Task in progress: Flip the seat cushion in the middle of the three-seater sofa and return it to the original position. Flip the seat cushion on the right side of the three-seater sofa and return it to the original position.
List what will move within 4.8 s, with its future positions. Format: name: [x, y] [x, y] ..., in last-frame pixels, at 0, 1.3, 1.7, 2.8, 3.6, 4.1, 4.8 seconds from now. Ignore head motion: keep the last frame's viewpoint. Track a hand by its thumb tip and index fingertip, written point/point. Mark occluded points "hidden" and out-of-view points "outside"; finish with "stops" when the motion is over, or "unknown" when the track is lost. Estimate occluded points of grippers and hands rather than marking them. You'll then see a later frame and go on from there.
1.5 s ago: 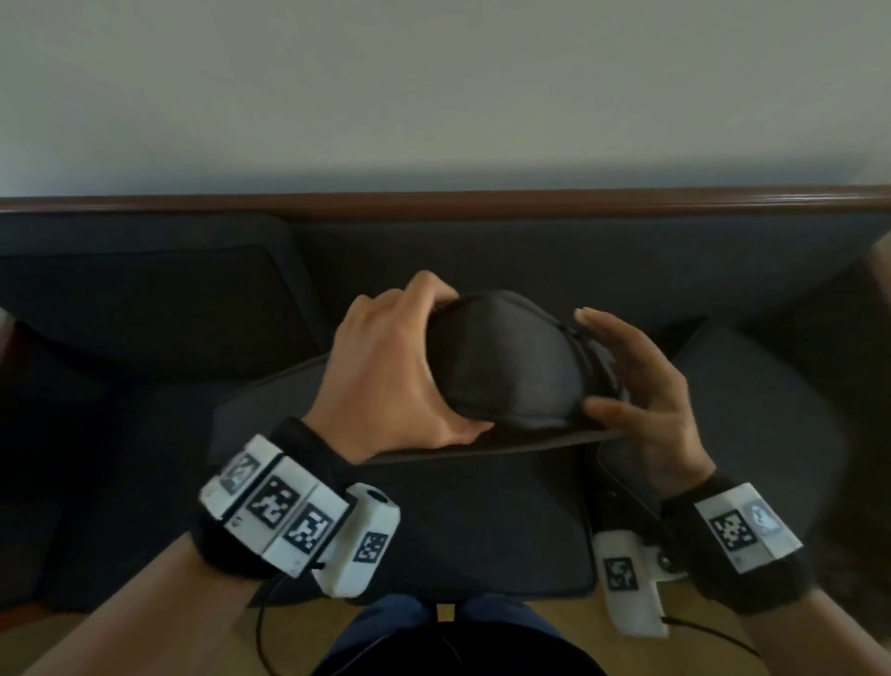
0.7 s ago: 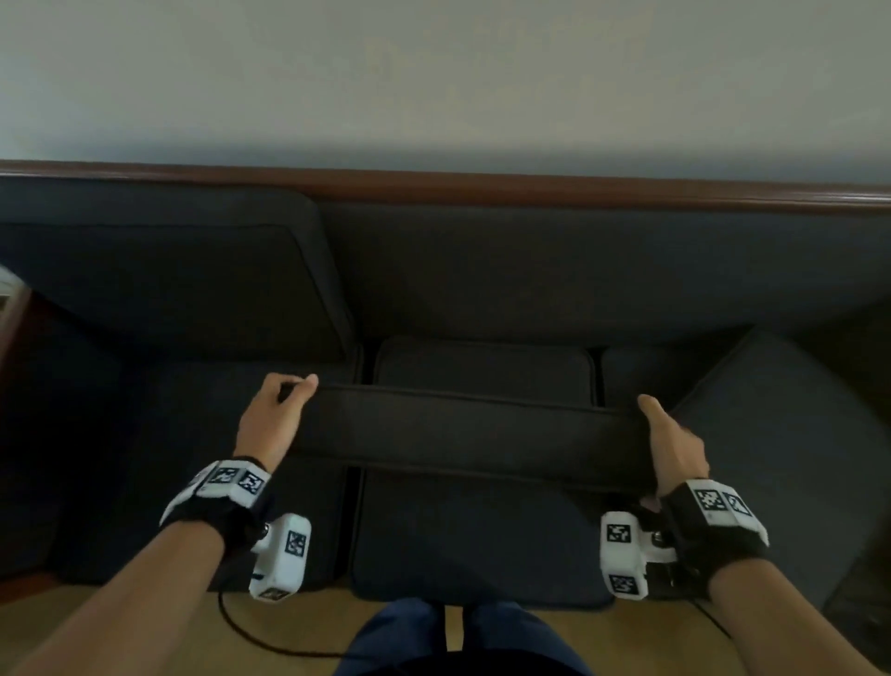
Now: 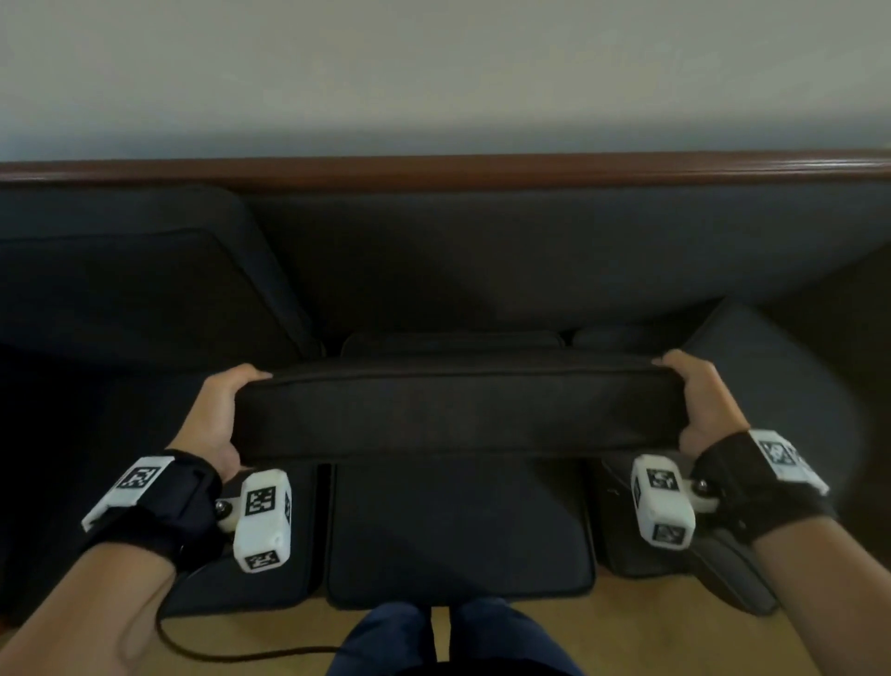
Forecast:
dark grey sofa cushion: [459, 411] [440, 283] stops
dark grey sofa cushion: [773, 411] [773, 411] [773, 411] [773, 411] [773, 411] [754, 436] outside

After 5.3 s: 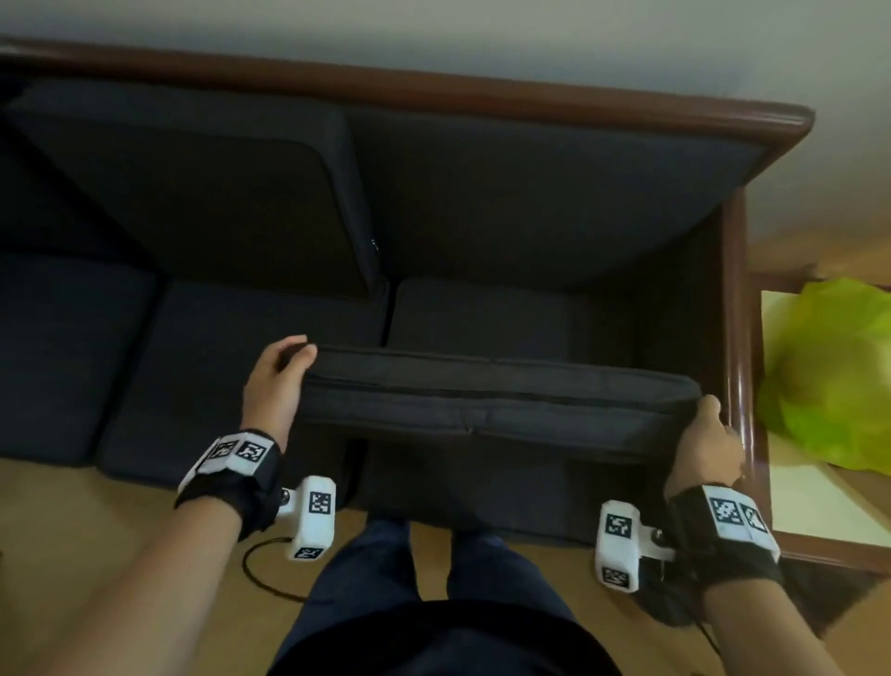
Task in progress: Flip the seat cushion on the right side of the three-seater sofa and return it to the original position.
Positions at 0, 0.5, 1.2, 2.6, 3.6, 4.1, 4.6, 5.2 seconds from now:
dark grey sofa cushion: [494, 407] [504, 414] [474, 456] [521, 407] [627, 419] [625, 435] [455, 426] [450, 430]
left hand: [309, 343]/[309, 335] [309, 352]/[299, 341] [276, 440]/[287, 385] [559, 484]/[565, 364] [516, 453]/[532, 331] [473, 462]/[482, 368] [390, 458]/[409, 375] [279, 355]/[275, 348]
right hand: [710, 398]/[700, 422] [366, 384]/[403, 321] [343, 476]/[349, 400] [650, 416]/[657, 398] [841, 404]/[843, 361] outside [633, 423]/[642, 413] [652, 418]/[660, 443]

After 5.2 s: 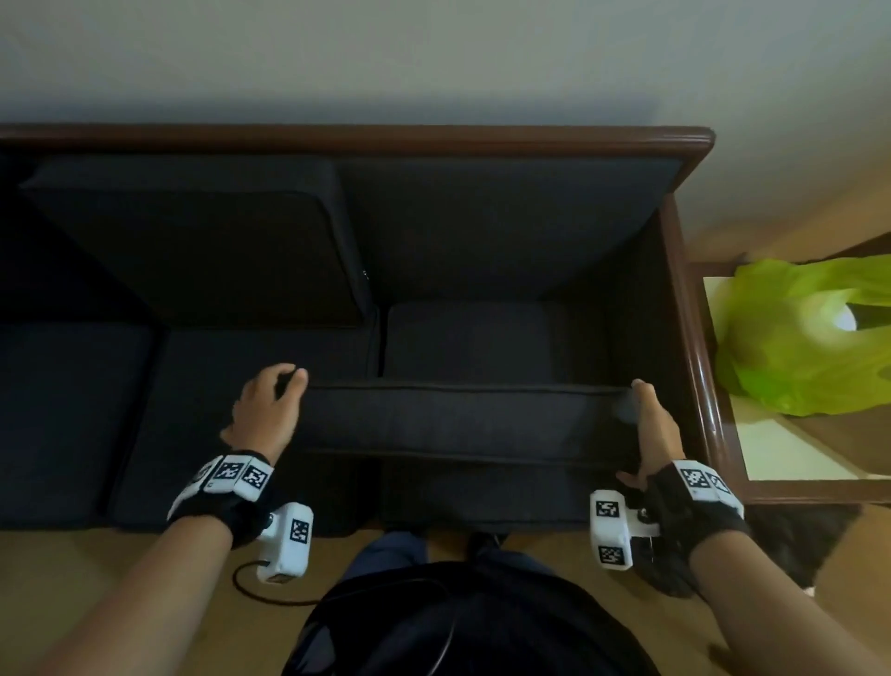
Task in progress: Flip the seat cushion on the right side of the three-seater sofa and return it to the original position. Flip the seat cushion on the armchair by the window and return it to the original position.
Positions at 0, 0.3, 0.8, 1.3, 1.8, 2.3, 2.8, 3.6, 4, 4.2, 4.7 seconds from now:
dark grey sofa cushion: [459, 425] [448, 445] [492, 352] [507, 252] [503, 243] [504, 242] [504, 242] hidden hidden hidden hidden
left hand: [306, 373]/[299, 369] [304, 397]/[309, 419] [354, 305]/[350, 311] [407, 224]/[372, 214] [412, 240]/[380, 205] unknown
right hand: [629, 384]/[639, 407] [606, 399]/[608, 429] [658, 309]/[655, 322] [639, 232]/[678, 230] [622, 242]/[654, 235] unknown

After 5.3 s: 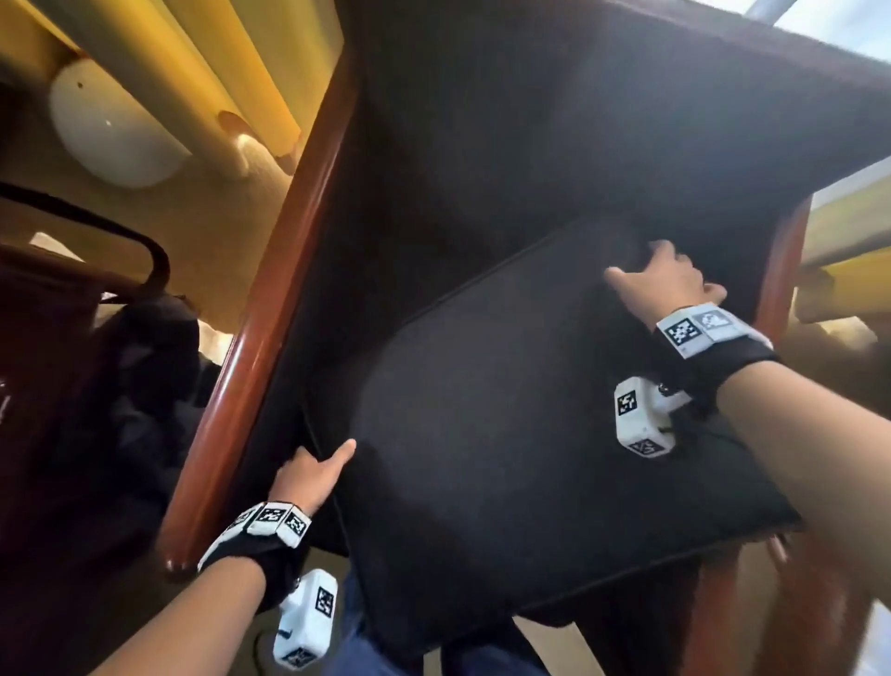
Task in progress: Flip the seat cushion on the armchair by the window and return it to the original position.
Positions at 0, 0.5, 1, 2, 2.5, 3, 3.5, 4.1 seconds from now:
dark grey zippered armchair cushion: [536, 439] [537, 438] [542, 469] [512, 411] [533, 443] [538, 488] [557, 554] [557, 506]
left hand: [352, 446]/[311, 462] [365, 428]/[338, 443] [280, 369]/[297, 382] [243, 329]/[229, 325] [204, 340]/[217, 333] [223, 428]/[223, 365] [232, 631]/[283, 375] outside/[265, 389]
right hand: [610, 270]/[647, 257] [600, 266]/[661, 270] [880, 324]/[857, 374] outside/[865, 515] [309, 476]/[378, 307] [386, 481]/[387, 425] outside/[556, 601] outside

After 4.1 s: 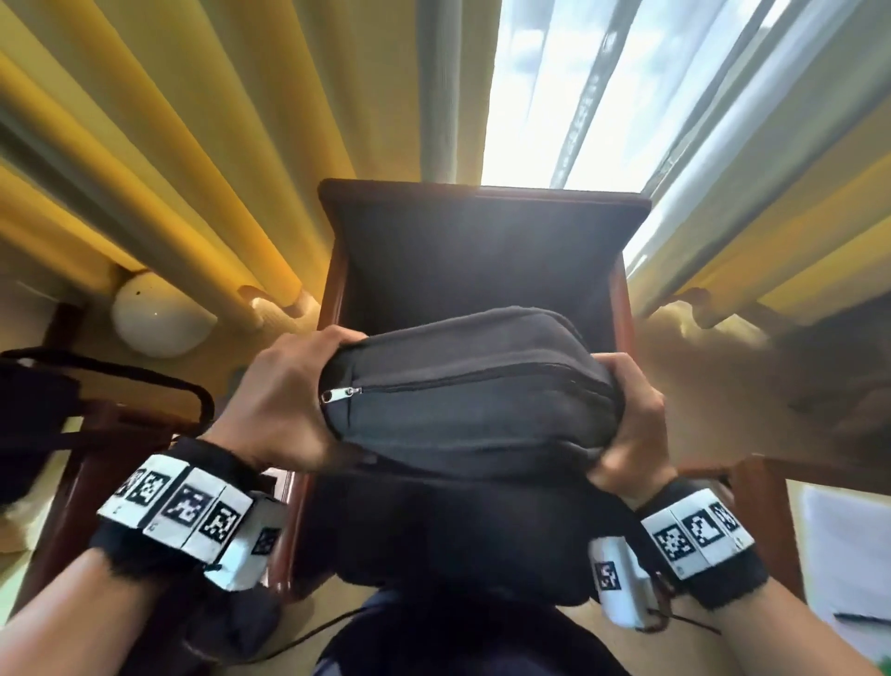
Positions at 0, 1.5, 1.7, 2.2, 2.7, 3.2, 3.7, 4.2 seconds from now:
dark grey zippered armchair cushion: [471, 397] [483, 376] [483, 379] [559, 365] [541, 382] [550, 341] [465, 374] [475, 409]
left hand: [381, 468]/[372, 350] [404, 416]/[362, 313] [425, 422]/[379, 325] [607, 391]/[566, 301] [471, 454]/[462, 347] [490, 412]/[450, 343] [498, 405]/[488, 337] [412, 380]/[398, 370]
right hand: [538, 432]/[573, 372] [569, 440]/[593, 345] [593, 427]/[609, 339] [589, 407]/[592, 300] [551, 413]/[551, 315] [614, 368]/[628, 274] [632, 392]/[650, 331] [612, 398]/[638, 404]

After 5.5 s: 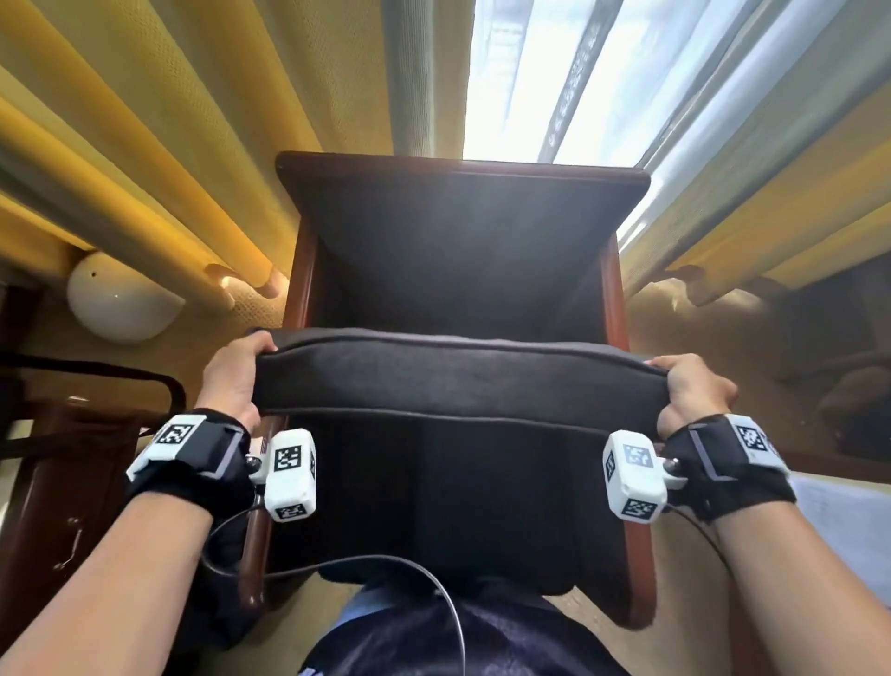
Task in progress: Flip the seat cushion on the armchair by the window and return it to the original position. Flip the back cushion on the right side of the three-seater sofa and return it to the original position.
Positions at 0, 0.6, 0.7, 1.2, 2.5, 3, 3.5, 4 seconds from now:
dark grey zippered armchair cushion: [457, 387] [460, 276] [461, 265] [457, 260] hidden hidden hidden hidden
left hand: [276, 348]/[276, 350] [319, 226]/[295, 257] [323, 234]/[303, 257] [337, 249]/[304, 229] unknown
right hand: [638, 363]/[668, 372] [605, 236]/[611, 262] [604, 228]/[625, 257] [601, 229]/[632, 244] unknown

